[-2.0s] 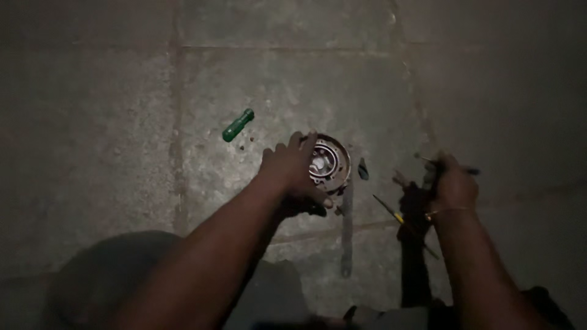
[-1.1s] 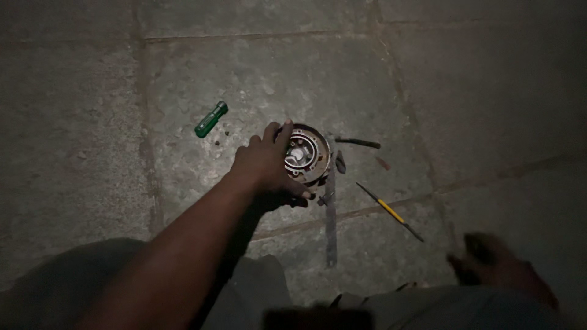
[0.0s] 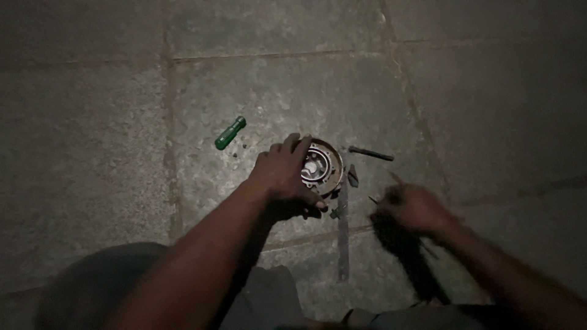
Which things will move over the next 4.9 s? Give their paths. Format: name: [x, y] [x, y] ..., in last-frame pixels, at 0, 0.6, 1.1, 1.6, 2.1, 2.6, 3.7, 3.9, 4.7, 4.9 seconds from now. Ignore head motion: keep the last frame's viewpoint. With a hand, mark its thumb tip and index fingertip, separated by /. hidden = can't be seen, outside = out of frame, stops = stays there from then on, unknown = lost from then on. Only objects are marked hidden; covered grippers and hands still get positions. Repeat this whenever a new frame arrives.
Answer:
round metal housing: [314, 168] [310, 172] [307, 171] [306, 173] [306, 173] [307, 174] [305, 178] stops
flat metal file: [343, 217] [353, 212] [352, 212] [347, 220] [347, 205] [340, 215] [339, 226] [343, 213] [352, 222] [343, 222]
left hand: [318, 206]/[308, 134] [314, 208]/[298, 136] [315, 210]/[293, 138] [312, 210]/[291, 141] [311, 211]/[292, 141] [315, 214]/[294, 143] [312, 216]/[290, 146] [307, 219]/[290, 149] [313, 223]/[286, 148] [308, 218]/[289, 145]
right hand: [382, 208]/[387, 206] [346, 192]/[359, 189] [341, 191]/[341, 167] [334, 194]/[334, 175] [331, 181]/[332, 162] [330, 193]/[330, 174] [328, 200]/[326, 179] [325, 190]/[327, 173] [341, 200]/[342, 177] [327, 200]/[325, 175]

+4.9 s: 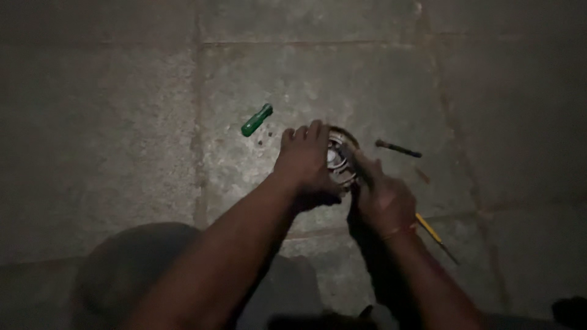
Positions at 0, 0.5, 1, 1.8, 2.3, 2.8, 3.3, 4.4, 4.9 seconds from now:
flat metal file: [376, 202] [386, 187] [377, 202] [384, 200] [376, 197] [375, 194] [367, 213] [387, 212] [384, 203]
right hand: [359, 180]/[358, 155] [361, 166]/[362, 143] [358, 179]/[358, 157] [362, 174]/[361, 154] [359, 173]/[359, 152] [354, 178]/[351, 159] [351, 180]/[352, 162] [363, 183]/[364, 162] [365, 172]/[365, 152]

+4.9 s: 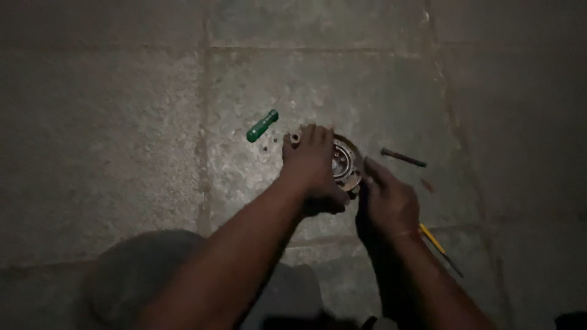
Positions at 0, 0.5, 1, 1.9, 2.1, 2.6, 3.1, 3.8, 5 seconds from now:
flat metal file: [387, 211] [379, 201] [375, 205] [374, 208] [371, 219] [378, 205] [402, 198] [393, 207] [384, 224]
left hand: [343, 206]/[327, 127] [342, 202]/[331, 129] [339, 205]/[333, 131] [339, 200]/[332, 129] [342, 202]/[335, 129] [342, 204]/[334, 128] [333, 202]/[339, 125] [336, 197]/[331, 125] [333, 198]/[335, 123]
right hand: [369, 180]/[370, 159] [361, 171]/[362, 152] [356, 185]/[356, 169] [354, 184]/[354, 167] [354, 182]/[352, 162] [359, 182]/[358, 163] [384, 163]/[388, 152] [365, 172]/[371, 172] [362, 184]/[368, 183]

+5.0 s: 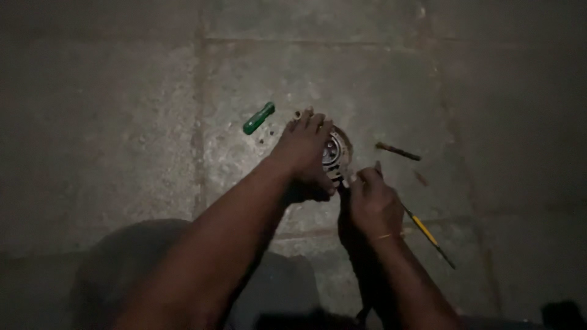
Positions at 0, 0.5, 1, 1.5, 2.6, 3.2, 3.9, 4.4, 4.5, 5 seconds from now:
flat metal file: [377, 217] [384, 206] [369, 173] [360, 199] [357, 182] [361, 199] [365, 183] [369, 164] [371, 165] [363, 181]
left hand: [327, 192]/[329, 119] [320, 139]/[287, 115] [314, 140]/[300, 119] [314, 138]/[300, 121] [312, 134]/[300, 117] [318, 132]/[309, 113] [318, 133]/[311, 114] [326, 116]/[316, 101] [324, 119]/[315, 107] [319, 119]/[310, 107]
right hand: [355, 178]/[361, 177] [359, 167]/[365, 161] [344, 139]/[352, 143] [336, 163]/[343, 160] [332, 147]/[340, 144] [335, 165]/[340, 160] [337, 149]/[345, 143] [342, 124]/[349, 121] [344, 128]/[351, 126] [341, 146]/[348, 140]

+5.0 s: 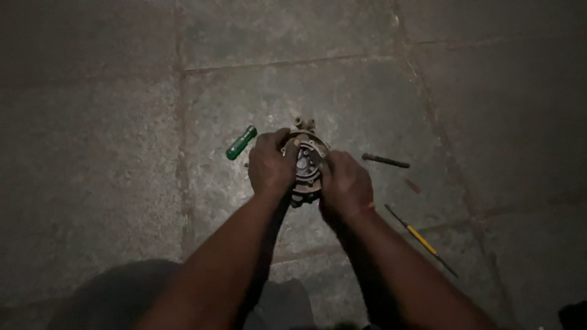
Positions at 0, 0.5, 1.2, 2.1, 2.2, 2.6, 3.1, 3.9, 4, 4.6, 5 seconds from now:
flat metal file: [348, 198] [351, 216] [348, 218] [430, 232] stops
small dark sandpaper scrap: hidden [365, 181] [365, 181] [369, 182] [373, 179] [355, 175] [330, 179] [327, 173] [329, 176] [327, 160] [330, 169]
left hand: [297, 142]/[288, 130] [295, 141]/[289, 129] [292, 140]/[287, 129] [289, 142]/[283, 138] [288, 141]/[282, 140] [289, 145]/[278, 150] [295, 145]/[285, 145] stops
right hand: [323, 165]/[329, 158] [328, 180]/[332, 176] [327, 179]/[333, 178] [366, 177]/[377, 174] [373, 175]/[380, 172] [355, 170]/[355, 166] [327, 179]/[337, 176] [323, 169]/[345, 168] [325, 170]/[344, 172] [325, 164]/[350, 164] [326, 171]/[351, 172]

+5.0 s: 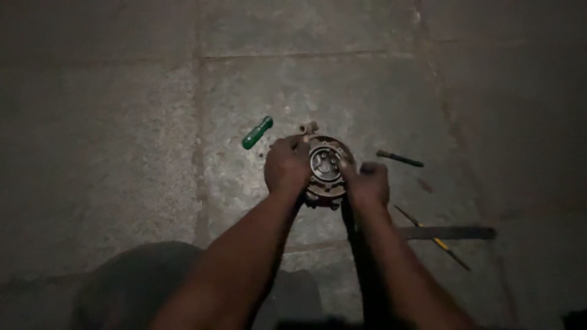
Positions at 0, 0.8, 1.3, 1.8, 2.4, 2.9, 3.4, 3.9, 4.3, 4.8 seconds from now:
small dark sandpaper scrap: [343, 165] [334, 175] [341, 172] [339, 178] [341, 158] [342, 166] stops
left hand: [307, 139]/[300, 139] [307, 141]/[302, 139] [311, 141]/[305, 139] [327, 130]/[315, 131] [315, 138]/[312, 137] [322, 130]/[319, 128] [421, 253]/[431, 245] [370, 164]/[358, 168] [352, 171]/[353, 160] [351, 181]/[354, 164]
right hand: [339, 167]/[363, 169] [334, 170]/[365, 169] [339, 168]/[359, 168] [338, 179]/[352, 182] [339, 160]/[359, 167] [338, 164]/[360, 169] [325, 183]/[346, 161] [338, 164]/[359, 166] stops

